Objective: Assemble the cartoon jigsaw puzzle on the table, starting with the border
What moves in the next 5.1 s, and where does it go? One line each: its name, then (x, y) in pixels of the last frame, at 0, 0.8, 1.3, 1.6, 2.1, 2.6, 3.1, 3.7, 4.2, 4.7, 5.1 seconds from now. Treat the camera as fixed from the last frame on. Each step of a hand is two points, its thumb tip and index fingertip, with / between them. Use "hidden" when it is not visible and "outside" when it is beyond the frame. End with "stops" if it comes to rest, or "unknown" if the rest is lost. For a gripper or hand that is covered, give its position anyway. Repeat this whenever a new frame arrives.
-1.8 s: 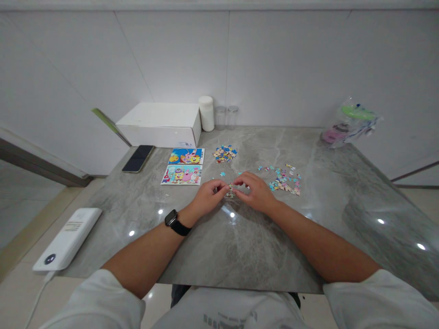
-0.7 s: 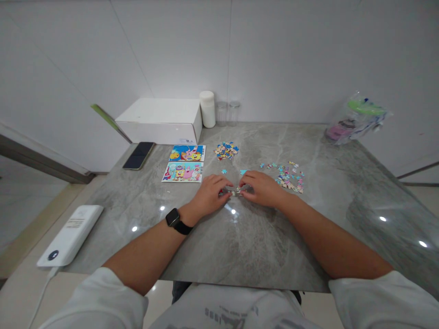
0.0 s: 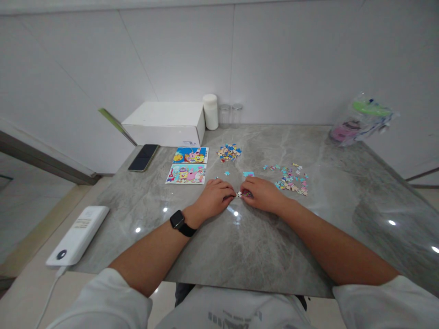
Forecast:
white and pink puzzle piece: (239, 194) (242, 195) (242, 195) (243, 195) (256, 184) (335, 145) (303, 178) hidden hidden hidden hidden
pink puzzle piece: hidden hidden hidden hidden hidden hidden hidden (297, 183) (244, 189) (235, 183) (237, 185)
left hand: (233, 198)/(236, 198) (233, 198)/(240, 197) (233, 199)/(240, 198) (233, 199)/(241, 198) (235, 195)/(239, 194) (224, 182)/(223, 192) (227, 184)/(227, 176) (228, 185)/(230, 178) (236, 189)/(234, 196) (233, 184)/(229, 190) (235, 187)/(233, 192)
right hand: (243, 197)/(243, 195) (247, 197)/(245, 195) (246, 196)/(245, 195) (246, 197)/(245, 195) (248, 187)/(246, 184) (337, 147)/(331, 146) (304, 181)/(300, 181) (294, 187)/(293, 187) (247, 191)/(246, 197) (240, 187)/(239, 185) (237, 189)/(239, 192)

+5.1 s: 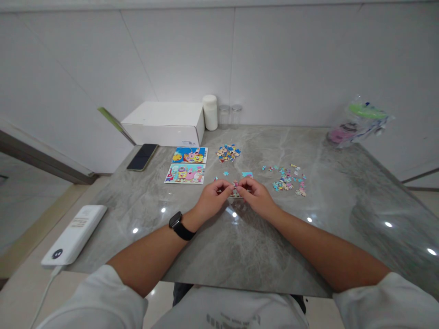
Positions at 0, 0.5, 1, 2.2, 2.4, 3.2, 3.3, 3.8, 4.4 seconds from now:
pink puzzle piece: (235, 185) (235, 186) (236, 187) (257, 192) (256, 191) (254, 190) stops
left hand: (234, 187)/(232, 192) (235, 189)/(232, 193) (234, 189)/(231, 193) (237, 196)/(239, 198) (236, 197)/(238, 199) (237, 197)/(239, 199) (236, 198)/(239, 199) (232, 199)/(233, 193) (234, 193)/(233, 190)
right hand: (236, 189)/(238, 192) (236, 188)/(238, 191) (238, 192)/(237, 186) (259, 198)/(257, 194) (258, 196)/(256, 191) (257, 196)/(254, 192) (257, 195)/(253, 192) (252, 201)/(248, 201) (253, 200)/(247, 196)

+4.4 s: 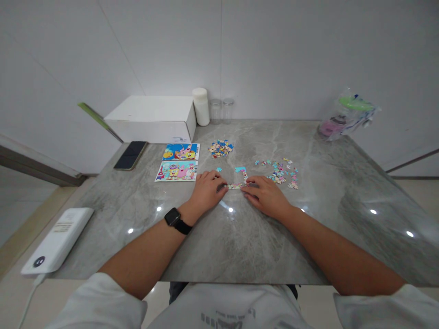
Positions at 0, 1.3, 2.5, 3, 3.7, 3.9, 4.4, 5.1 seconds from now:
left hand: (227, 189)/(226, 185) (219, 189)/(220, 185) (206, 182)/(208, 181) stops
right hand: (246, 195)/(240, 191) (251, 192)/(245, 188) (255, 189)/(249, 186) stops

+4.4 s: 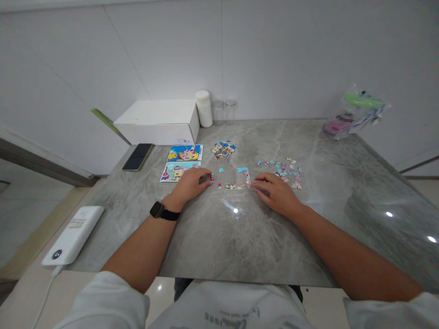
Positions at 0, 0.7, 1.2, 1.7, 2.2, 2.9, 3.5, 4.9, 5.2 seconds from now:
turquoise puzzle piece: hidden hidden hidden hidden hidden hidden (286, 168) (268, 174) (239, 169)
left hand: (212, 183)/(213, 176) (211, 184)/(213, 179) (211, 183)/(213, 175) (210, 183)/(212, 182) (207, 179)/(209, 174) (204, 168)/(205, 178) (207, 171)/(207, 166) (213, 175)/(215, 174) (224, 184)/(224, 183)
right hand: (256, 189)/(250, 187) (256, 190)/(250, 188) (257, 190)/(250, 188) (256, 190)/(249, 188) (258, 189)/(251, 187) (316, 154)/(309, 151) (288, 171)/(284, 168) (269, 174)/(268, 172) (238, 173)/(236, 165)

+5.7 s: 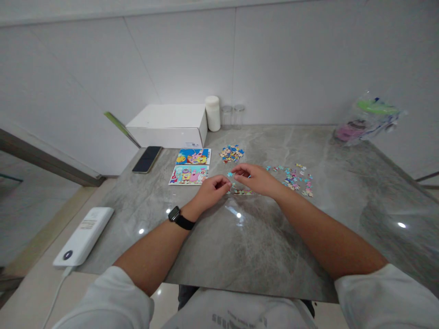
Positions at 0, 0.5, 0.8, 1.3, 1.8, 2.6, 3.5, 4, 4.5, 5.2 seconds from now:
turquoise puzzle piece: (233, 180) (233, 184) (234, 185) (235, 186) (232, 190) stops
left hand: (231, 184)/(228, 190) (229, 183)/(227, 191) (227, 183)/(229, 181) (224, 190)/(230, 185) (228, 194)/(230, 191) stops
right hand: (235, 178)/(231, 175) (233, 181)/(237, 185) (234, 182)/(237, 186) (236, 183)/(237, 187) (233, 187)/(235, 190) (233, 188)/(235, 190) (238, 193)/(236, 190) (261, 179)/(259, 177) (256, 193)/(253, 190) (253, 194)/(251, 190)

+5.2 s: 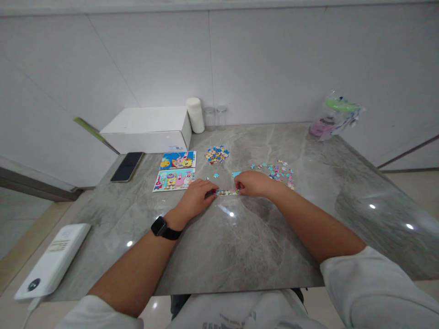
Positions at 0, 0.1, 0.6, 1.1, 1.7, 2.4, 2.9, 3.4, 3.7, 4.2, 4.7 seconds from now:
blue and magenta puzzle piece: hidden hidden hidden hidden (272, 173) (263, 164) (217, 183) (214, 184) (205, 179) (210, 190) (213, 193)
left hand: (215, 196)/(219, 191) (214, 193)/(217, 189) (201, 175)/(198, 186) (200, 176)/(204, 180) (204, 179)/(206, 178) (198, 174)/(203, 173) (209, 180)/(210, 183) (214, 186)/(212, 188) (204, 179)/(204, 176) (208, 191)/(208, 190) (210, 193)/(210, 194)
right hand: (240, 193)/(238, 190) (240, 192)/(238, 189) (259, 166)/(257, 164) (285, 152)/(282, 151) (272, 176)/(271, 173) (264, 166)/(262, 166) (218, 182)/(218, 180) (216, 184)/(214, 182) (223, 176)/(220, 176) (225, 185)/(221, 184) (222, 194)/(219, 191)

